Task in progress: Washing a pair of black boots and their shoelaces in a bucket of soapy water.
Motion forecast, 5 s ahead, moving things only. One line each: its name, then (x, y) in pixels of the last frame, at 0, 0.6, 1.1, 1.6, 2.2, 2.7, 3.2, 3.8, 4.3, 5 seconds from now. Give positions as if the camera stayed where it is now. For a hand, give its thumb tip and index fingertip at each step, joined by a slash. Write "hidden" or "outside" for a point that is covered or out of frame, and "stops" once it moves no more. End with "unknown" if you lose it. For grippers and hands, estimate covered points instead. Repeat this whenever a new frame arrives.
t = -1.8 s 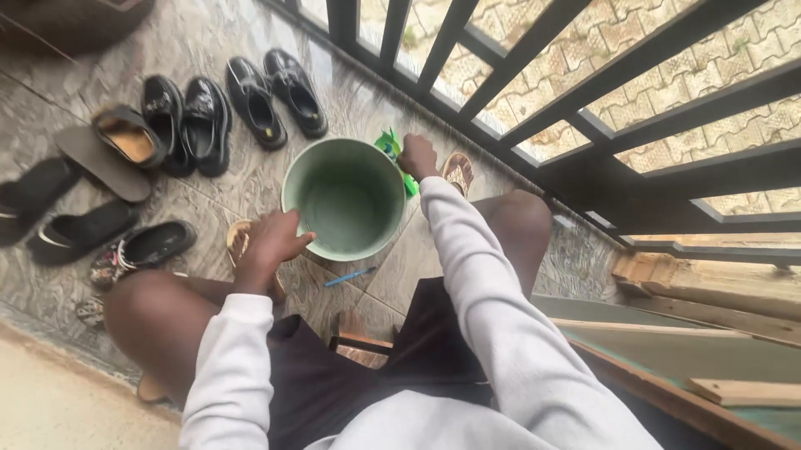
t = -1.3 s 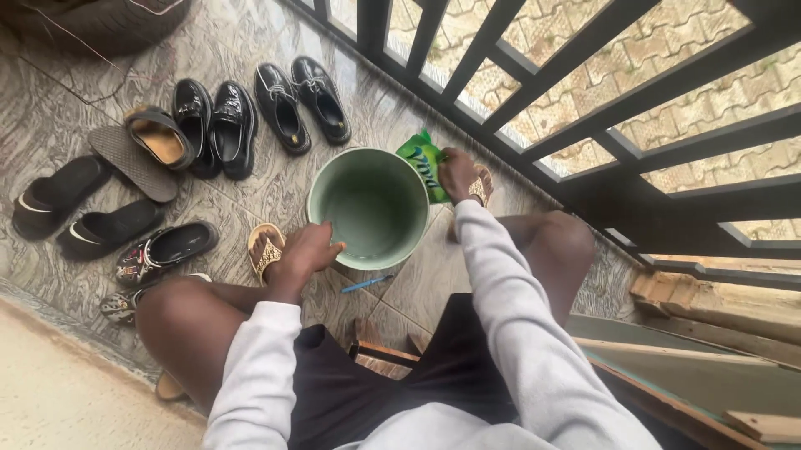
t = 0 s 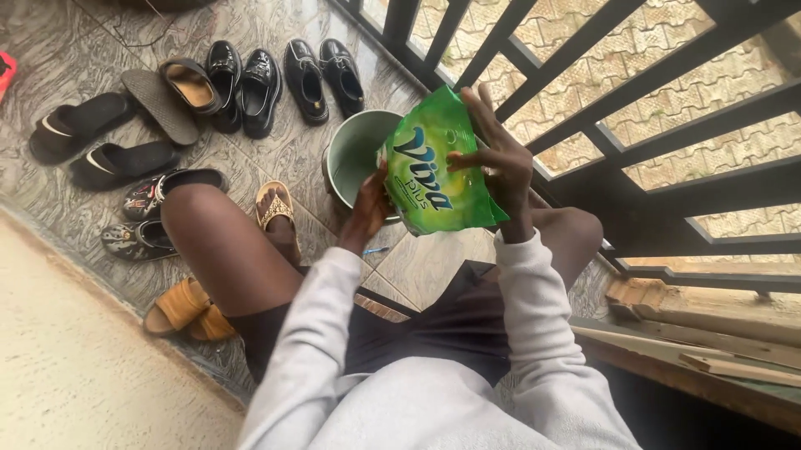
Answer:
green Viva detergent bag: (438, 165) (445, 188) (443, 172) (442, 192) (428, 185) (425, 181) stops
left hand: (385, 163)/(405, 169) (396, 200)/(379, 181) (403, 205)/(389, 192) (399, 210)/(413, 218) (395, 210)/(420, 224) (396, 208)/(421, 225) (396, 206)/(419, 221) stops
right hand: (446, 164)/(452, 166) (483, 183)/(480, 182) (476, 175)/(483, 167) (463, 162)/(466, 152) (438, 147)/(442, 143) (436, 145)/(438, 141) (436, 143)/(440, 139) stops

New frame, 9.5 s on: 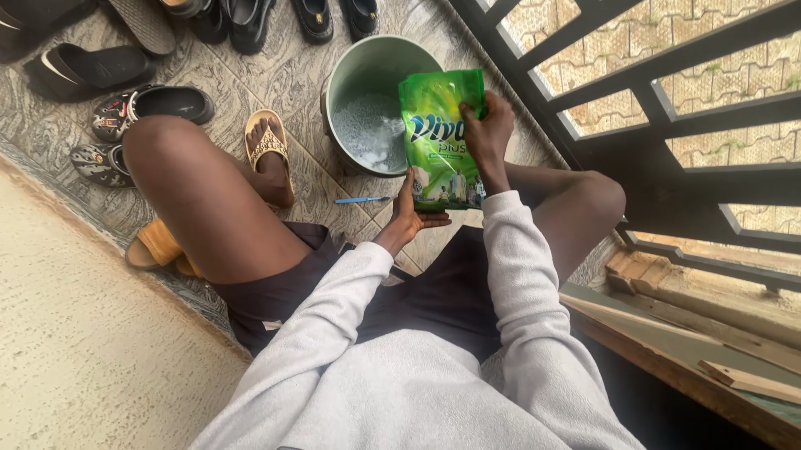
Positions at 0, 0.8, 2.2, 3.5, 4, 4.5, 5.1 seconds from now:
green Viva detergent bag: (443, 140) (440, 139) (475, 145) (427, 183) (346, 54) (84, 260) (221, 317)
left hand: (408, 167)/(433, 187) (406, 167)/(430, 186) (410, 161)/(414, 171) (441, 90)/(435, 55) (278, 38)/outside outside (203, 320)/(196, 319)
right hand: (464, 105)/(469, 106) (461, 107)/(472, 109) (504, 145)/(509, 136) (432, 159)/(435, 160) (441, 176)/(437, 153) (409, 184)/(413, 160) (356, 222)/(352, 202)

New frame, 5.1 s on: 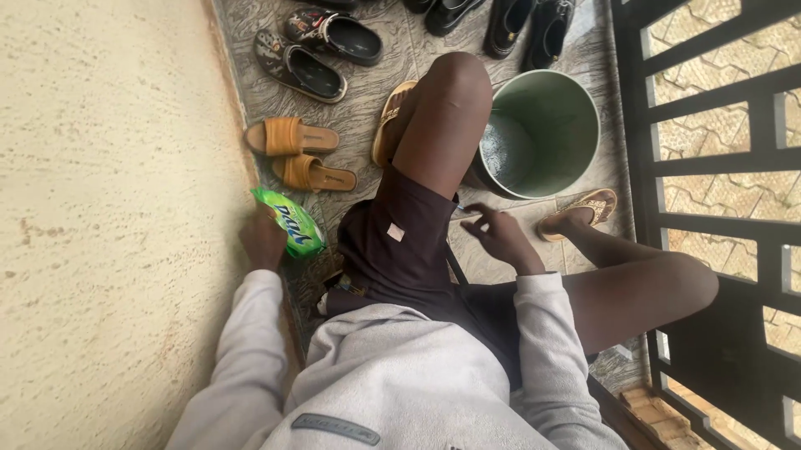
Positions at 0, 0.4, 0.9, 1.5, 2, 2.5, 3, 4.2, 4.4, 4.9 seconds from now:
green Viva detergent bag: (290, 224) (290, 236) (289, 237) (302, 243) hidden hidden hidden hidden hidden hidden
black lace-up boot: (507, 25) (507, 25) (507, 25) (507, 25) (507, 25) (520, 26) (511, 54) (602, 44) (613, 47) (605, 33)
grey shoelace: (549, 0) (549, 0) (549, 0) (549, 0) (549, 0) (549, 0) (549, 0) (583, 65) (607, 66) (616, 69)
left hand: (276, 216)/(273, 212) (268, 246)/(264, 234) (264, 244)/(263, 237) (299, 214)/(281, 196) outside outside outside (588, 69)/(596, 27) (606, 68)/(606, 19) (594, 53)/(605, 12)
right hand: (469, 217)/(473, 199) (458, 226)/(460, 210) (454, 225)/(456, 208) (438, 228)/(440, 219) (438, 199)/(436, 186) (510, 49)/(512, 46) (524, 71)/(524, 69) (690, 78)/(700, 68) (675, 61)/(698, 44) (755, 86)/(745, 92)

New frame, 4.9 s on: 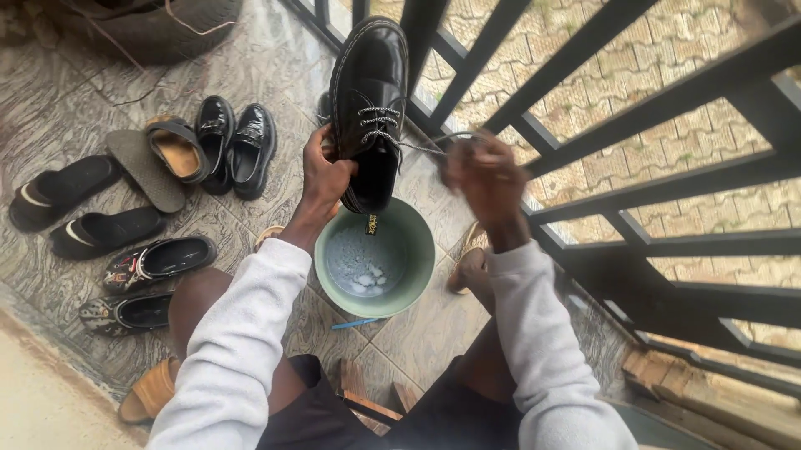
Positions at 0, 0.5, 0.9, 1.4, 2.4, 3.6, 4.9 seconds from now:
black lace-up boot: (369, 112) (375, 114) (400, 141) (402, 143) (393, 140) (389, 144) (322, 125)
grey shoelace: (398, 135) (388, 133) (410, 153) (425, 154) (426, 142) (403, 157) hidden
left hand: (355, 164)/(342, 122) (360, 164)/(341, 121) (383, 184)/(367, 144) (384, 185)/(370, 145) (369, 177)/(358, 141) (357, 161)/(348, 134) (291, 155)/(281, 123)
right hand: (473, 155)/(471, 160) (458, 146)/(458, 136) (427, 151)/(431, 146) (473, 149)/(482, 149) (539, 120)/(527, 130) (443, 154)/(441, 148) (708, 177)/(712, 171)

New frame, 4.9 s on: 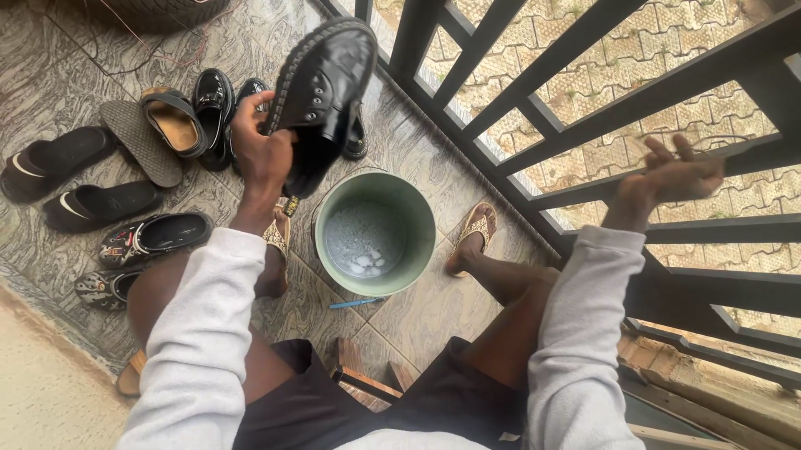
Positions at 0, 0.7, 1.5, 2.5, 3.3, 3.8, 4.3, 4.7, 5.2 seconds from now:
black lace-up boot: (319, 100) (331, 89) (374, 107) (385, 131) (361, 123) (336, 100) (333, 97) (309, 83) (278, 94)
grey shoelace: hidden (457, 207) hidden (351, 232) stops
yellow insole: hidden hidden hidden hidden (400, 186) (387, 173) (345, 186) (359, 152) (381, 135)
left hand: (287, 128)/(277, 94) (297, 118)/(293, 86) (342, 139)/(331, 103) (361, 144)/(344, 115) (346, 130)/(329, 107) (328, 119)/(304, 100) (321, 112)/(294, 99) (299, 97)/(271, 91) (260, 93)/(237, 83)
right hand: (716, 157)/(720, 151) (550, 178)/(548, 171) (369, 208)/(359, 198) (367, 165)/(378, 171) (412, 169)/(404, 171) (410, 164)/(399, 177) (340, 223)/(356, 172) (403, 176)/(379, 168) (426, 184)/(404, 157)

